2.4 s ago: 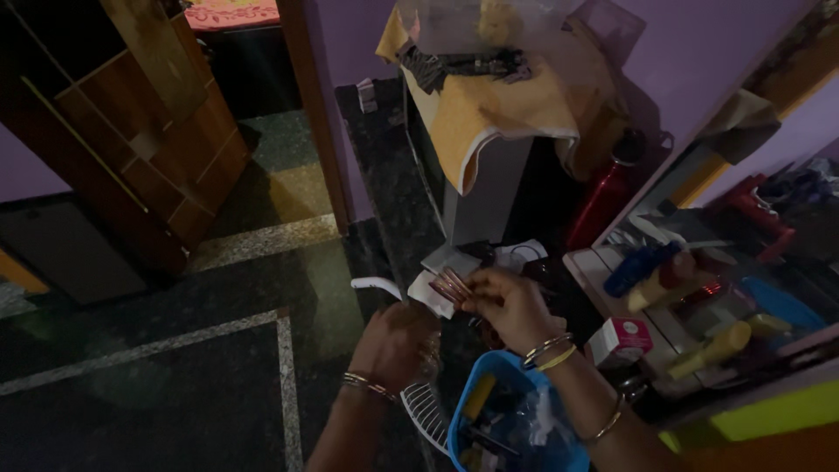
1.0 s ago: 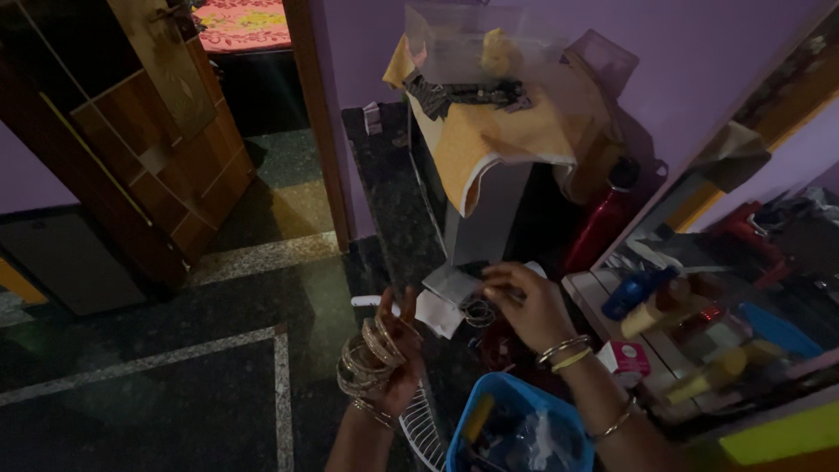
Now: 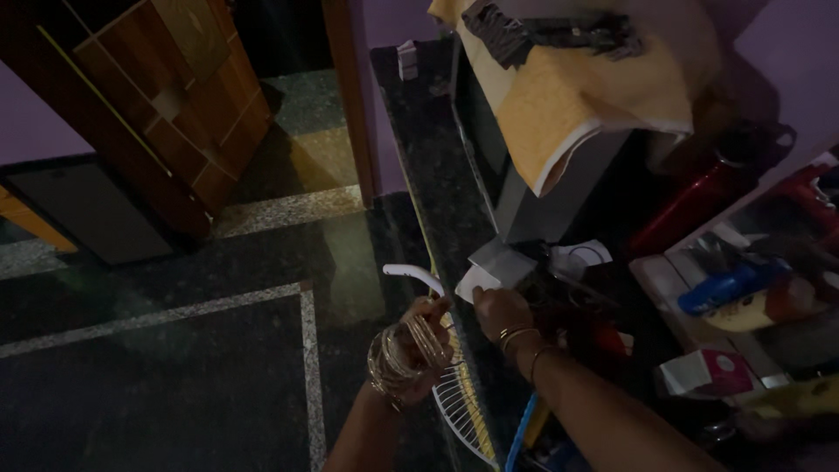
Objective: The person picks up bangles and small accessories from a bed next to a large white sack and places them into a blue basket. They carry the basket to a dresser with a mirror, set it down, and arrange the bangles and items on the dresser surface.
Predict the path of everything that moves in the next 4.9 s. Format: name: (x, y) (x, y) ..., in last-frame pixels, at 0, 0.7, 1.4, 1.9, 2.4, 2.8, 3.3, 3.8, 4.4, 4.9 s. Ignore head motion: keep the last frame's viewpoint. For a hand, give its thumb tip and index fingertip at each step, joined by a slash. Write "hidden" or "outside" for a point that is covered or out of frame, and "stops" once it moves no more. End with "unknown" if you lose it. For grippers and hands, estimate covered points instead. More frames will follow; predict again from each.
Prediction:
stack of gold bangles: (400, 354) (394, 380) (385, 390) (398, 385) (395, 383) (426, 358) (456, 368) (488, 417) (481, 403) (456, 383)
white paper receipt: (475, 283) (472, 303) (470, 320) (468, 314) (493, 291) (478, 291) (528, 326) (561, 371) (524, 338) (513, 338)
left hand: (415, 315)/(441, 297) (395, 329)/(437, 303) (390, 342)/(427, 324) (404, 337)/(438, 325) (404, 337)/(438, 326) (456, 330)/(465, 312) (500, 341)/(504, 322) (510, 370)/(507, 373) (465, 342)/(495, 351) (476, 353)/(482, 340)
right hand: (472, 304)/(476, 292) (465, 313)/(478, 311) (467, 349)/(494, 301) (462, 331)/(483, 318) (502, 298)/(518, 306) (490, 293)/(511, 301) (534, 295)/(563, 300) (561, 351)/(570, 295) (498, 393)/(513, 327) (525, 322)/(525, 306)

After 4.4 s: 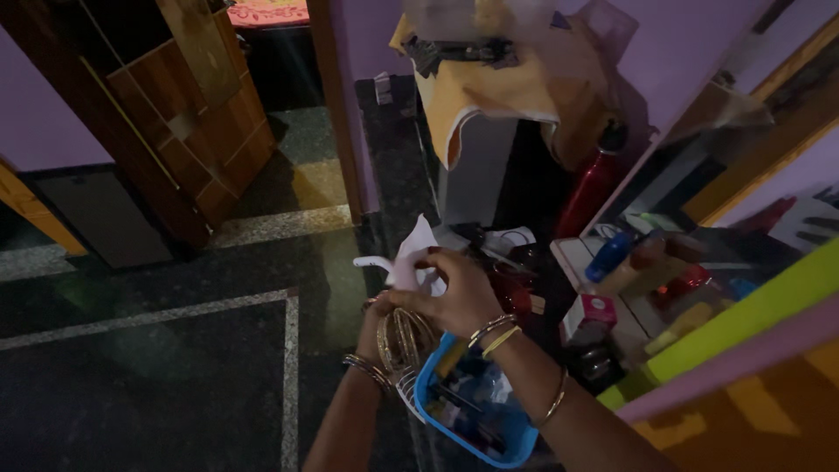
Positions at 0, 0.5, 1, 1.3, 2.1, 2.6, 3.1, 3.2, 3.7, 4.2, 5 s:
stack of gold bangles: (404, 338) (383, 321) (373, 319) (374, 321) (372, 321) (371, 296) (374, 290) (370, 289) (391, 285) (381, 281) (367, 297)
white paper receipt: (416, 258) (415, 266) (418, 259) (421, 263) (440, 275) (426, 291) (423, 261) (424, 257) (450, 272) (463, 251) (441, 277)
left hand: (393, 288)/(417, 297) (400, 296)/(407, 287) (381, 311)/(382, 305) (381, 309)/(390, 307) (358, 300)/(375, 286) (368, 267)/(382, 256) (381, 258)/(399, 258) (383, 257)/(401, 255) (402, 256)/(412, 251) (377, 226)/(396, 228) (375, 255)/(389, 253)
right hand: (395, 300)/(419, 263) (434, 264)/(441, 258) (471, 275)/(475, 265) (467, 293)/(468, 284) (476, 267)/(491, 247) (433, 254)/(438, 240) (433, 234)/(440, 180) (440, 241)/(462, 196) (452, 255)/(444, 249) (466, 233)/(469, 217) (443, 234)/(438, 239)

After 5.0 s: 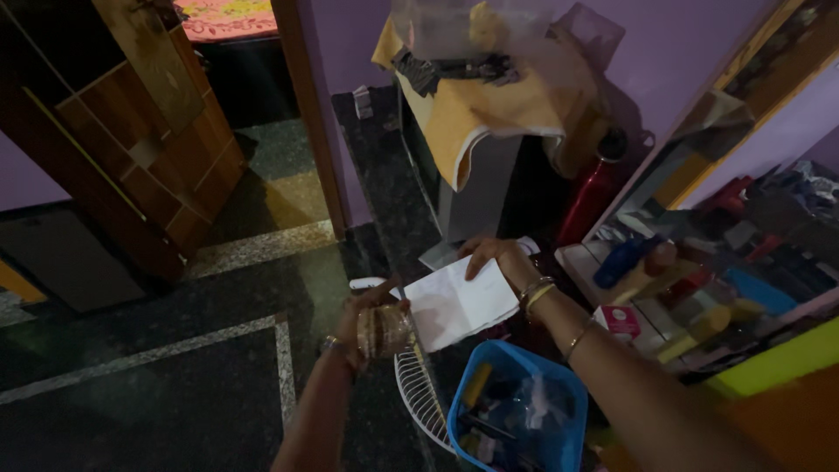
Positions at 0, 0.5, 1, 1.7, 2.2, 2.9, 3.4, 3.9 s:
stack of gold bangles: (381, 330) (387, 329) (398, 343) (406, 344) (373, 341) (407, 362) (411, 354) (408, 337)
white paper receipt: (459, 303) (437, 293) (427, 325) (432, 334) (432, 307) (472, 328) (472, 311) (465, 309)
left hand: (386, 285)/(398, 280) (408, 313)/(402, 314) (395, 321)/(388, 319) (402, 324)/(393, 323) (375, 303)/(391, 303) (426, 334)/(432, 345) (435, 319)/(438, 333) (402, 296)/(419, 302)
right hand: (460, 260)/(455, 266) (467, 252)/(461, 250) (416, 310)/(429, 275) (444, 338)/(426, 291) (438, 300)/(440, 284) (479, 308)/(468, 272) (472, 281)/(479, 265) (472, 305)/(470, 286)

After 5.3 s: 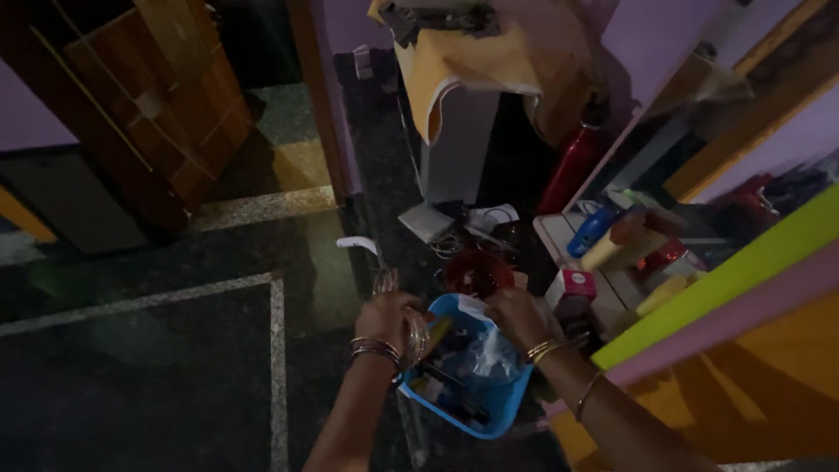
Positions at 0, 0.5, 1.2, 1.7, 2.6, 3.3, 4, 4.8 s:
stack of gold bangles: (416, 334) (402, 341) (411, 342) (425, 346) (375, 328) (383, 299) (404, 294) (436, 305)
bunch of reddish bangles: (385, 282) (380, 282) (388, 283) (431, 288) hidden hidden hidden hidden
small thin metal bangles: (446, 244) (446, 244) (446, 244) (446, 244) (439, 246) (446, 220) (427, 283) hidden
left hand: (412, 306)/(415, 303) (399, 302)/(412, 308) (407, 312)/(420, 311) (439, 314)/(454, 310) (383, 291)/(376, 281) (384, 282)/(375, 276) (415, 303)/(384, 284) (426, 301)/(412, 271)
right hand: (483, 307)/(483, 301) (482, 314)/(475, 305) (498, 325)/(502, 324) (478, 288)/(477, 278) (444, 262)/(450, 241) (437, 233)/(448, 234) (429, 313)/(423, 304) (429, 329)/(426, 317)

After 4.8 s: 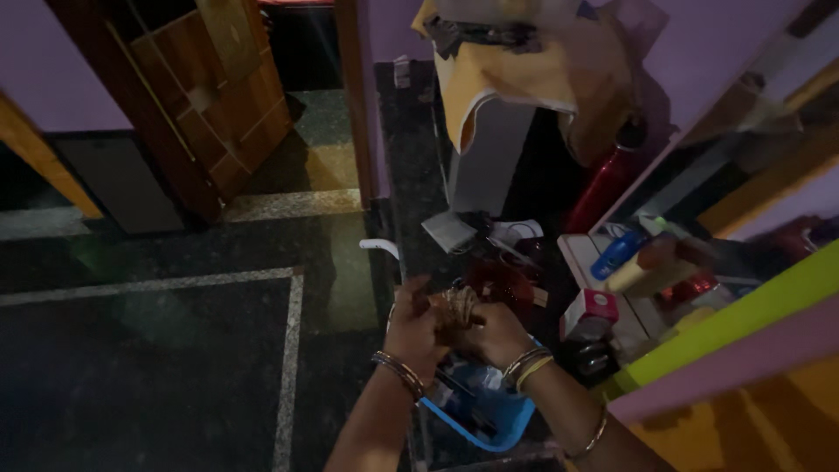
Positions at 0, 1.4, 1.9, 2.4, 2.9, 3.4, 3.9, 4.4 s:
stack of gold bangles: (452, 311) (527, 384) (517, 407) (510, 402) (508, 402) (507, 405) (504, 403) hidden
bunch of reddish bangles: hidden (430, 338) (457, 349) (460, 347) (460, 350) (465, 354) (456, 355) (455, 359)
left hand: (442, 306)/(432, 275) (452, 337)/(462, 333) (457, 358)/(476, 362) (463, 351)/(479, 358) (459, 352)/(474, 365) (469, 359)/(491, 355) (447, 356)/(483, 327) (456, 364)/(499, 308)
right hand: (443, 333)/(441, 322) (519, 419)/(519, 409) (524, 432)/(525, 424) (523, 415)/(525, 420) (518, 420)/(524, 426) (515, 425)/(517, 427) (530, 424)/(525, 425) (438, 388)/(459, 338)

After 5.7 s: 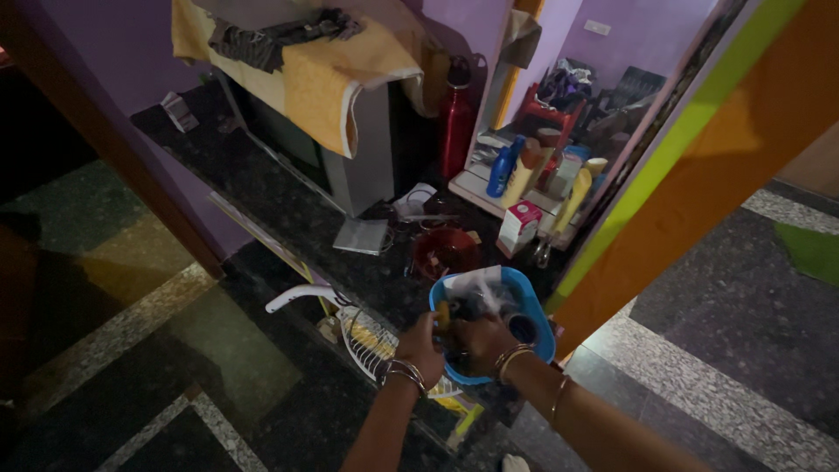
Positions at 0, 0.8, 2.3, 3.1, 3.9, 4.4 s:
left hand: (434, 348)/(436, 312) (410, 297)/(412, 278) (369, 335)/(374, 312) (260, 192)/(260, 160) (201, 87)/(227, 60) (316, 201)/(352, 189)
right hand: (458, 362)/(445, 333) (442, 257)/(445, 249) (390, 272)/(407, 271) (275, 183)/(286, 186) (206, 67)/(215, 73) (309, 177)/(327, 186)

